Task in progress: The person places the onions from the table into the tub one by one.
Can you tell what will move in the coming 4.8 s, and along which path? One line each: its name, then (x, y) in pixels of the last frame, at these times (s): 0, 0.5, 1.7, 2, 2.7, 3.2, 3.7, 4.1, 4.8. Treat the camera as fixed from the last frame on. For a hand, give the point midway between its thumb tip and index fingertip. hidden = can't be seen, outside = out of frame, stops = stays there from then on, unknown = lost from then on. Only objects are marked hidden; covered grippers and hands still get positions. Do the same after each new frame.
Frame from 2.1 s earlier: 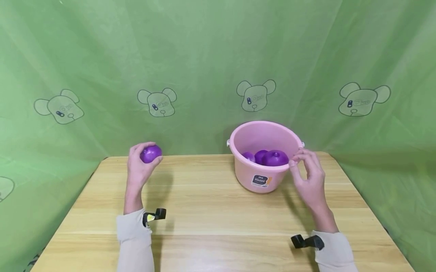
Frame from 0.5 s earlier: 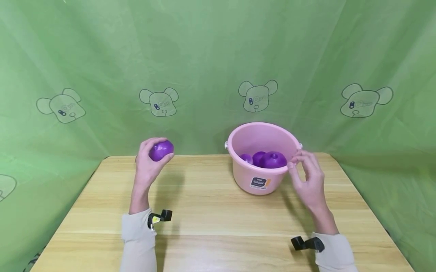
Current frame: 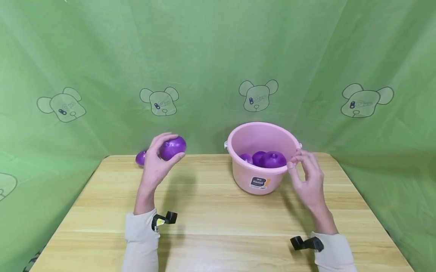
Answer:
purple onion with a pale underside: (173, 148) (181, 149) (197, 152) (200, 152) (210, 151) (219, 146) (231, 142) (238, 143) (249, 141)
left hand: (191, 146) (201, 147) (217, 149) (220, 150) (230, 149) (238, 144) (249, 141) (256, 141) (268, 140)

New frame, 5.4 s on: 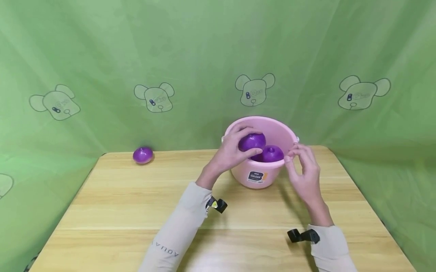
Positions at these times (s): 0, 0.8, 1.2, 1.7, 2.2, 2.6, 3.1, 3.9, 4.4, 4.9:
purple onion with a pale underside: (252, 143) (267, 155) stops
left hand: (271, 141) (265, 143) (251, 140) (231, 138) (205, 138) (184, 135) (167, 134) (159, 143) (161, 145) (158, 148)

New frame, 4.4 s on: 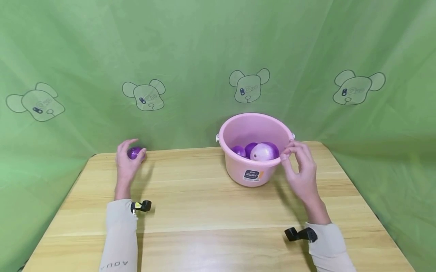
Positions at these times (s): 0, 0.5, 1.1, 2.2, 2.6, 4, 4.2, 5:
purple onion: (136, 154) (136, 154) (136, 154) (137, 155) (137, 156) (133, 148) (134, 147) (140, 143)
left hand: (153, 145) (151, 148) (150, 151) (152, 155) (151, 155) (149, 145) (150, 145) (156, 142)

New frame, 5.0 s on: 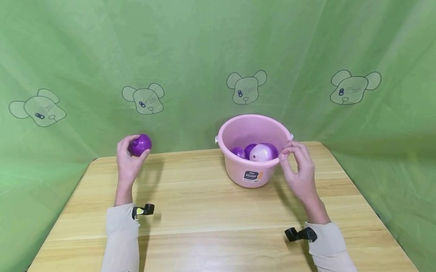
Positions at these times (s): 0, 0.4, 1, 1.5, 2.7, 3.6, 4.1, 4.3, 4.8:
purple onion: (140, 145) (140, 142) (142, 139) (144, 137) (167, 139) (193, 138) (202, 137) (206, 136) (220, 134)
left hand: (156, 144) (157, 141) (158, 138) (161, 137) (183, 141) (211, 140) (219, 139) (223, 139) (236, 137)

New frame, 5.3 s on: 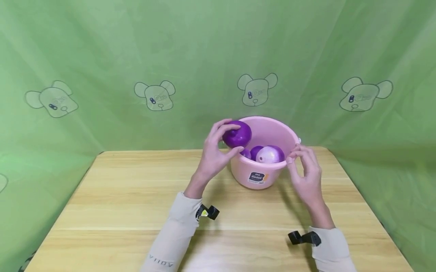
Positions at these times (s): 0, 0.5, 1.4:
purple onion: (237, 134) (243, 135) (248, 138)

